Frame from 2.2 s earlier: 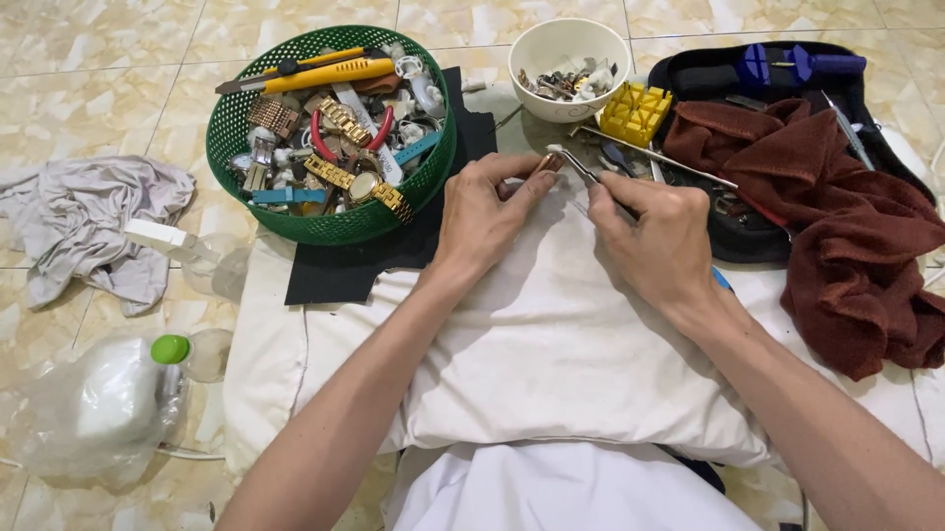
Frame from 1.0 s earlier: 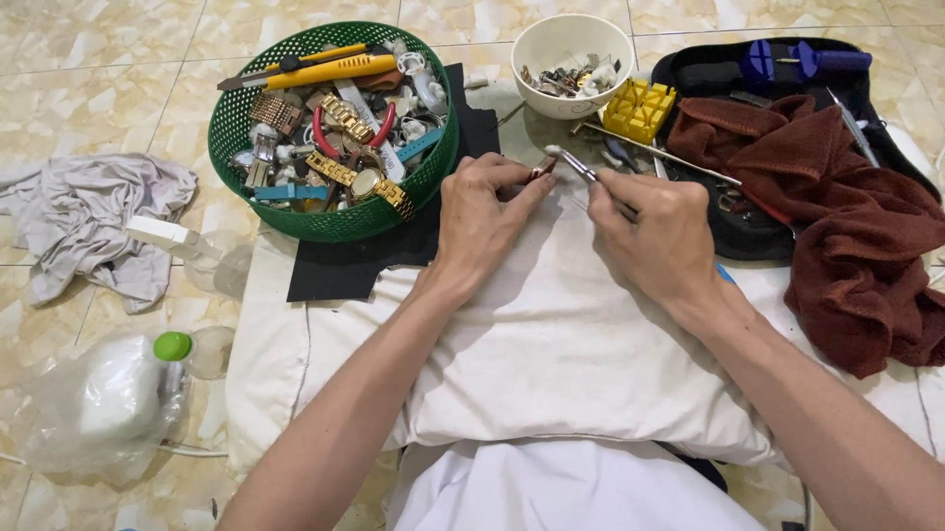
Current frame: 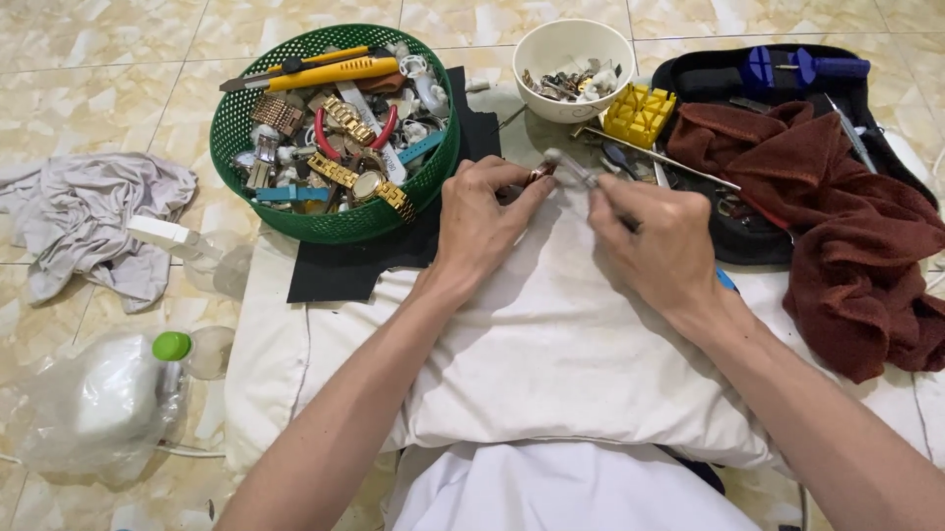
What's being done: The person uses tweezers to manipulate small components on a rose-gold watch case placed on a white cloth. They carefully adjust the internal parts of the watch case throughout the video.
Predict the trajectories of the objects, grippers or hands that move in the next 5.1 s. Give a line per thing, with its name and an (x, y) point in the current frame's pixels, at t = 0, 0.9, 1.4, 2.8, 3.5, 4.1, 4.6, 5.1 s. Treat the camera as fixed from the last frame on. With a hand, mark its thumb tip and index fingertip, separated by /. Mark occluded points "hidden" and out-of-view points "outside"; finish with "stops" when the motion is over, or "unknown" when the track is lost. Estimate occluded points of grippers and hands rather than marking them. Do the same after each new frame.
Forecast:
metal tweezers: (594, 183) (590, 189) (589, 187) (587, 195) (568, 195) (577, 193) (589, 196) (593, 204)
small white cotton wad: (552, 155) (551, 161) (549, 156) (546, 173) (535, 172) (540, 172) (550, 175) (556, 185)
left hand: (544, 179)/(547, 176) (542, 170)/(546, 173) (537, 157)/(545, 171) (549, 187)/(543, 181) (548, 205)/(516, 116) stops
right hand: (593, 194)/(590, 184) (592, 195)/(586, 187) (589, 198)/(588, 188) (592, 202)/(587, 194) (579, 196)/(598, 222) (580, 188)/(579, 196) (596, 199)/(590, 194) (599, 205)/(592, 200)

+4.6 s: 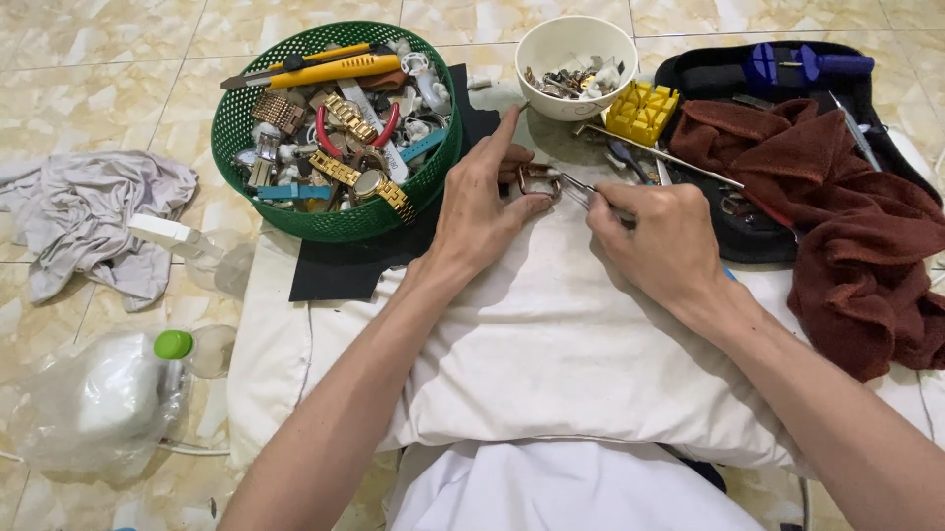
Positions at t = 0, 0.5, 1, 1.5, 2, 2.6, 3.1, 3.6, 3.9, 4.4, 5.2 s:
metal tweezers: (592, 193) (597, 202) (602, 206) (597, 202) (589, 209) (590, 210) (595, 212) (583, 220) (583, 211) (566, 189) (583, 187)
small white cotton wad: (554, 173) (559, 183) (562, 184) (559, 178) (556, 176) (558, 180) (559, 187) (545, 191) (541, 184) (521, 172) (542, 170)
right hand: (599, 197)/(593, 192) (602, 203)/(596, 198) (614, 208)/(625, 244) (600, 202)/(596, 198) (587, 206)/(604, 227) (590, 212)/(615, 242) (601, 216)/(599, 227) (585, 227)/(582, 220) (585, 214)/(579, 208) (567, 186)/(560, 185) (586, 188)/(580, 187)

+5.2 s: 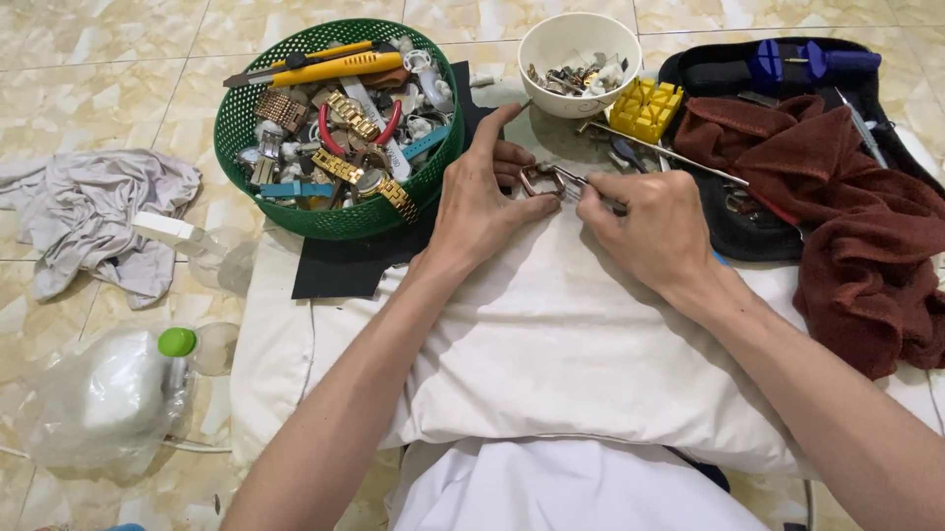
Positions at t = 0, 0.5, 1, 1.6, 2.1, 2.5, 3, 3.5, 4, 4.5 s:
rose-gold square watch case: (540, 181) (538, 181) (540, 179) (537, 176) (538, 177) (541, 175) (541, 173) (541, 171) (537, 168) (540, 162)
metal tweezers: (586, 184) (577, 190) (585, 187) (584, 183) (594, 205) (595, 203) (593, 207) (590, 209) (606, 186) (609, 186)
small white cotton wad: (545, 167) (536, 169) (548, 165) (546, 163) (553, 184) (553, 182) (553, 183) (546, 187) (564, 158) (566, 158)
left hand: (556, 203)/(516, 105) (555, 203)/(518, 109) (556, 202)/(524, 110) (551, 196)/(519, 105) (552, 198)/(522, 107) (553, 195)/(527, 109) (550, 197)/(539, 113) (547, 195)/(542, 113) (559, 170)/(551, 149) (550, 203)/(528, 127)
right hand: (589, 185)/(583, 185) (577, 193)/(572, 190) (588, 188)/(584, 187) (592, 185)/(584, 186) (600, 206)/(594, 205) (600, 204)/(596, 211) (599, 207)/(595, 204) (593, 208)/(585, 201) (614, 193)/(607, 180) (615, 193)/(610, 183)

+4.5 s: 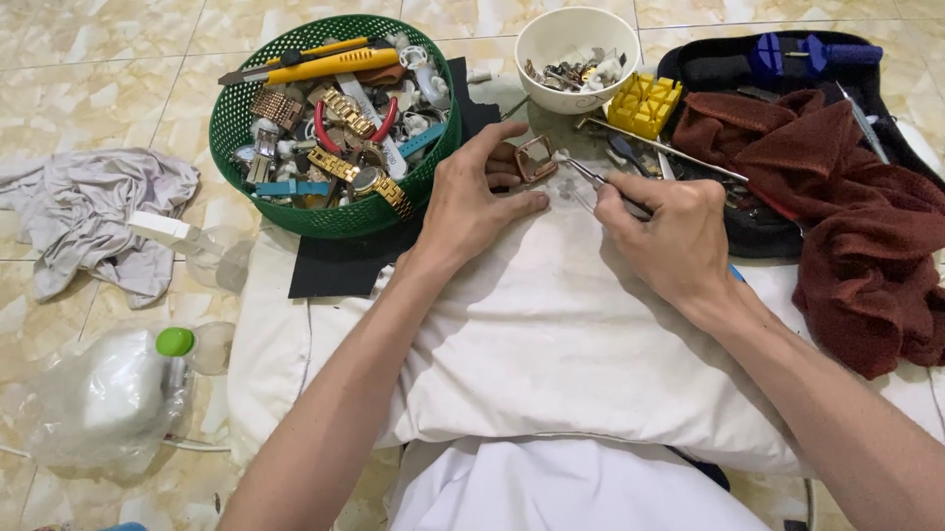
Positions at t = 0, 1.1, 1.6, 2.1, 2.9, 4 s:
metal tweezers: (605, 183) (586, 181) (590, 182) (588, 184) (574, 190) (590, 165)
small white cotton wad: (563, 155) (544, 152) (545, 151) (541, 152) (527, 164) (548, 132)
left hand: (546, 200)/(523, 124) (550, 167)/(517, 140) (555, 168)/(523, 134) (556, 170)/(528, 137) (539, 180)/(523, 142) (556, 180)/(526, 141)
right hand: (612, 190)/(607, 179) (587, 186)/(579, 174) (591, 188)/(581, 176) (594, 191)/(580, 182) (576, 196)/(566, 192) (590, 166)/(581, 163)

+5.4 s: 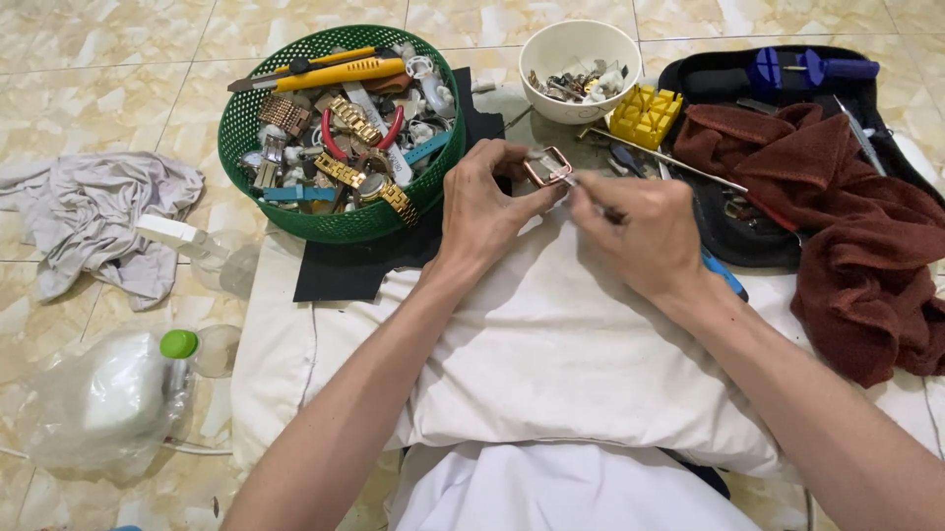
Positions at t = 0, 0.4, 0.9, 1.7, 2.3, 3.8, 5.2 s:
right hand: (572, 188)/(571, 186) (569, 191)/(564, 189) (583, 177)/(578, 169) (575, 182)/(575, 175) (577, 181)/(573, 171) (591, 180)/(586, 169) (585, 186)/(577, 173)

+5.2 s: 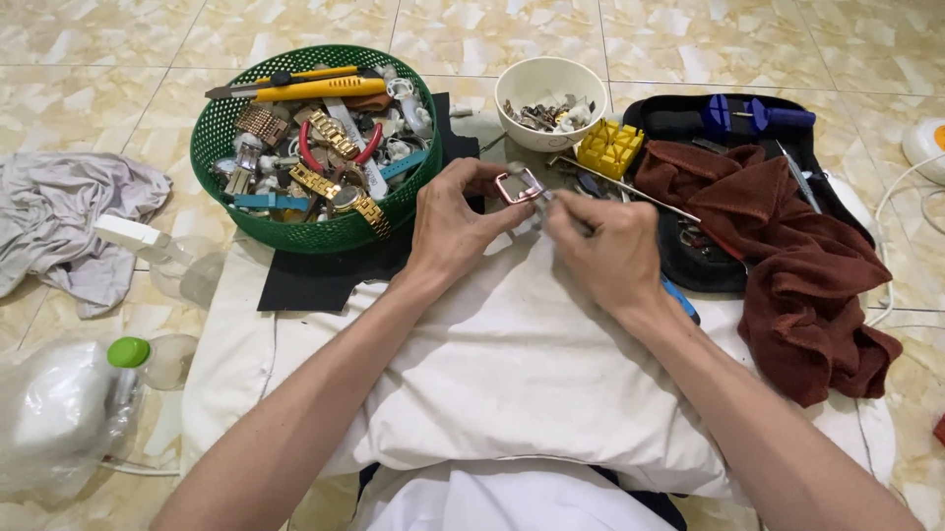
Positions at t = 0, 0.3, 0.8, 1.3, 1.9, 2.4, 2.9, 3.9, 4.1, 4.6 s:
rose-gold square watch case: (518, 184) (517, 185) (513, 177) (504, 177) (501, 164) (516, 177) (512, 174) (517, 186) stops
metal tweezers: (551, 201) (562, 197) (567, 195) (581, 204) (601, 182) (596, 190) (585, 191) (565, 198) stops
small white cotton wad: (517, 168) (526, 165) (529, 161) (552, 156) (579, 152) hidden hidden hidden hidden hidden
left hand: (531, 207)/(506, 172) (529, 210)/(505, 172) (528, 199)/(501, 163) (520, 199)/(495, 160) (519, 188)/(488, 150) (533, 202)/(509, 157) (524, 198)/(503, 153) (523, 208)/(512, 162) stops
right hand: (551, 209)/(545, 197) (562, 206)/(553, 195) (570, 206)/(562, 193) (574, 213)/(565, 196) (608, 197)/(604, 201) (600, 202)/(605, 204) (578, 196)/(575, 176) (562, 201)/(562, 200) stops

